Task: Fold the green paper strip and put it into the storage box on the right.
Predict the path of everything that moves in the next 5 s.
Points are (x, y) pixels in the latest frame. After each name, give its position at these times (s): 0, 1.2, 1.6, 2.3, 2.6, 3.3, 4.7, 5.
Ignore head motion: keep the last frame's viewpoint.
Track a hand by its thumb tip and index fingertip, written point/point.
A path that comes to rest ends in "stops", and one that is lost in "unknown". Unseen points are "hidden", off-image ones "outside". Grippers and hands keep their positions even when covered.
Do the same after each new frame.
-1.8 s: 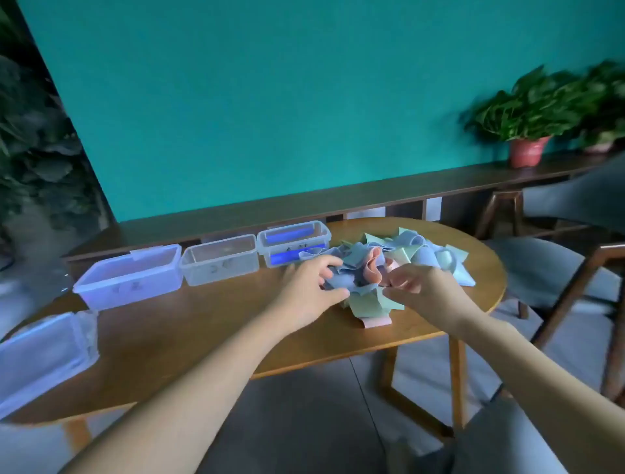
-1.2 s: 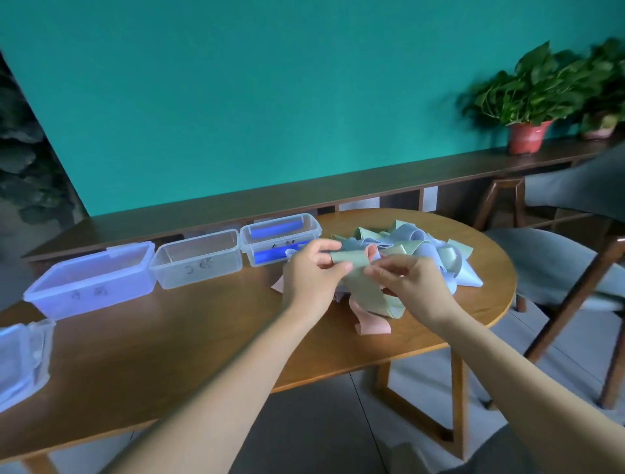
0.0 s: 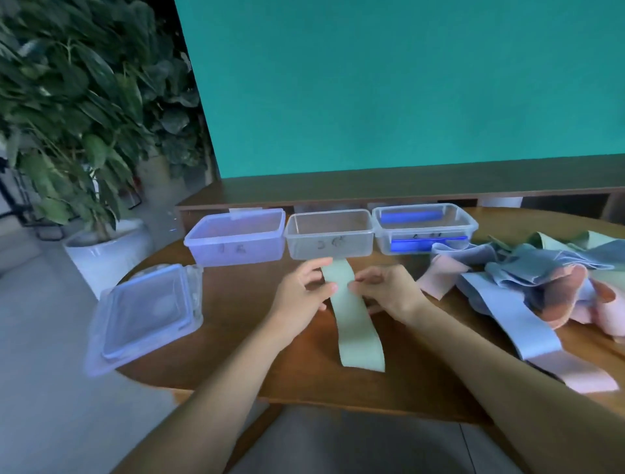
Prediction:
green paper strip: (353, 318) (352, 304) (381, 315) (362, 334) (356, 344) (349, 328) stops
left hand: (336, 285)/(334, 258) (367, 346)/(367, 348) (360, 233)/(364, 240) (347, 249)/(347, 244) (332, 265)/(336, 261) (325, 267)/(323, 253) (355, 372)/(342, 385) (354, 376)/(344, 382)
right hand: (352, 285)/(352, 280) (381, 345)/(378, 352) (401, 245)/(390, 239) (360, 247)/(356, 247) (344, 267)/(347, 264) (350, 267)/(353, 259) (366, 378)/(376, 382) (367, 380)/(373, 370)

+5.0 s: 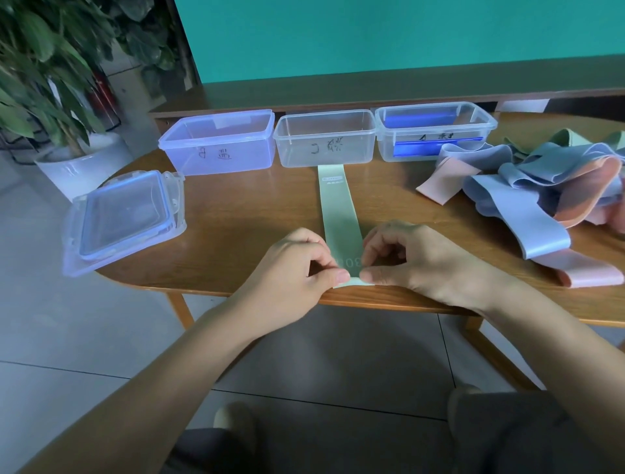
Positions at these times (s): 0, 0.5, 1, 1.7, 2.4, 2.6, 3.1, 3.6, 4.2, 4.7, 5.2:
green paper strip: (341, 220) (341, 220) (341, 220) (339, 219) (337, 216) (337, 217) (337, 213) (338, 209) (336, 205) (338, 203) (337, 199)
left hand: (346, 274)/(336, 280) (339, 272)/(347, 279) (341, 273)/(340, 279) (335, 261)/(340, 271) (341, 258)/(340, 259) (339, 262)/(339, 261) (339, 252)/(335, 257) (342, 249)/(336, 247) (342, 243)/(343, 239) (337, 234)/(340, 228) (334, 227)/(336, 222)
right hand: (360, 277)/(366, 267) (366, 283)/(356, 282) (360, 272)/(358, 276) (357, 262)/(371, 264) (359, 266)/(351, 262) (360, 258)/(353, 261) (356, 261)/(353, 253) (356, 241)/(353, 243) (355, 242)/(347, 242) (358, 239)/(354, 234) (358, 231)/(348, 220)

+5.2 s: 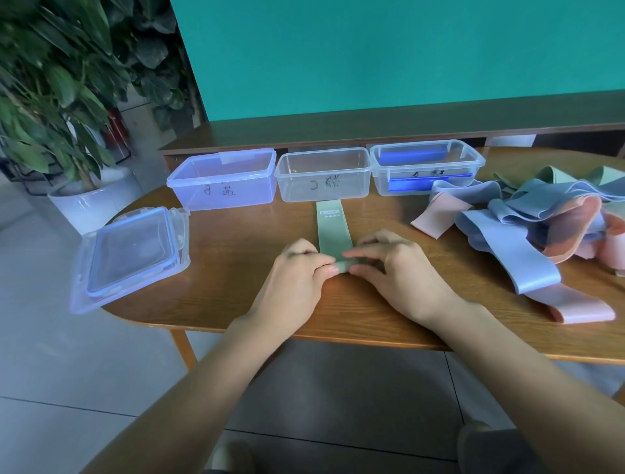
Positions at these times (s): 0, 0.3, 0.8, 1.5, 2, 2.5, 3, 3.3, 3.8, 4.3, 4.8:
green paper strip: (334, 236) (335, 233) (333, 228) (333, 226) (331, 223) (330, 220) (329, 216) (328, 216) (337, 229) (338, 224) (337, 221)
left hand: (331, 263)/(334, 257) (327, 261)/(333, 252) (329, 247)/(332, 244) (329, 242)/(330, 233) (326, 240)/(328, 227) (325, 233)/(328, 224) (327, 226)/(328, 206) (326, 225)/(325, 211) (327, 235)/(331, 224) (330, 225)/(332, 218) (333, 229)/(332, 201)
right hand: (354, 266)/(345, 256) (349, 255)/(341, 255) (346, 254)/(341, 244) (347, 246)/(338, 235) (347, 240)/(341, 229) (346, 228)/(338, 220) (344, 221)/(340, 214) (342, 224)/(334, 210) (347, 236)/(340, 224) (349, 224)/(346, 220) (346, 222)/(343, 212)

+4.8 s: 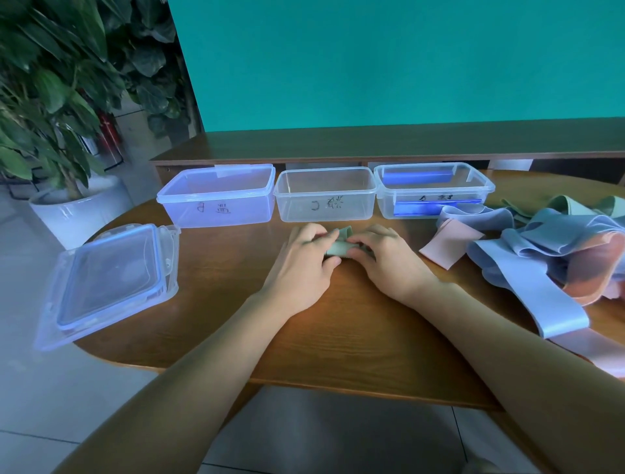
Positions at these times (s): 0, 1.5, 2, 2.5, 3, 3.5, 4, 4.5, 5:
green paper strip: (341, 246) (339, 229) (346, 220) (395, 184) (420, 154) (395, 177) (386, 174) stops
left hand: (336, 255)/(335, 225) (336, 234)/(340, 208) (340, 222)/(339, 208) (381, 186)/(383, 182) (389, 177)/(387, 173) (396, 189)/(387, 177) (400, 190)/(388, 173) stops
right hand: (351, 248)/(346, 237) (354, 226)/(349, 229) (354, 229)/(354, 205) (404, 194)/(402, 185) (426, 158)/(433, 161) (396, 176)/(395, 168) (387, 177)/(390, 167) stops

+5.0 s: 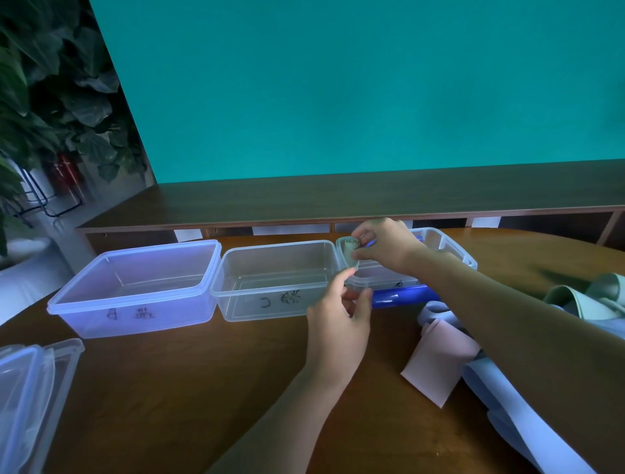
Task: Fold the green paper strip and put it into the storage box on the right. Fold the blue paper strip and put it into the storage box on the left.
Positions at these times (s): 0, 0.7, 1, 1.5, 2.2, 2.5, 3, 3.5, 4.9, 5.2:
blue paper strip: (527, 420) (527, 420) (527, 420) (527, 420) (527, 420) (527, 420) (527, 420) (509, 405) (469, 442) outside
left hand: (372, 290)/(356, 262) (372, 291)/(356, 263) (371, 290)/(355, 262) (372, 290)/(356, 262) (368, 289)/(352, 262) (363, 285)/(348, 261) (393, 321)/(378, 295) (544, 468)/(529, 432) outside unknown
right hand: (352, 255)/(355, 236) (354, 253)/(357, 241) (351, 253)/(352, 240) (348, 256)/(356, 238) (352, 252)/(361, 245) (360, 240)/(368, 244) (446, 251)/(449, 261) (580, 434)/(565, 412) outside unknown

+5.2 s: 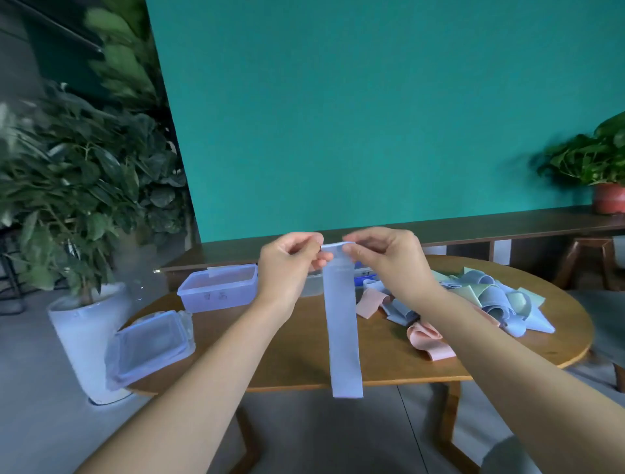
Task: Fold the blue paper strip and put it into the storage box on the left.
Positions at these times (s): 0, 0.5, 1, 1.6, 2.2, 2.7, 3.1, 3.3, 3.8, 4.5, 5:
blue paper strip: (343, 323) (321, 353) (321, 395) (320, 375) (309, 355) (308, 344) stops
left hand: (317, 239)/(321, 240) (294, 257)/(293, 256) (296, 306)/(297, 305) (293, 297)/(294, 296) (288, 324)/(293, 317) (304, 388)/(302, 375) (302, 384)/(299, 381) (301, 378)/(295, 380) (300, 373)/(293, 380) (302, 379)/(303, 376) (299, 368)/(293, 374)
right hand: (348, 246)/(347, 241) (313, 255)/(314, 254) (309, 305)/(309, 304) (309, 296)/(309, 294) (311, 325)/(309, 319) (312, 385)/(312, 374) (312, 383)/(313, 381) (311, 378)/(316, 380) (310, 373)/(322, 377) (313, 377)/(313, 379) (312, 372)/(315, 376)

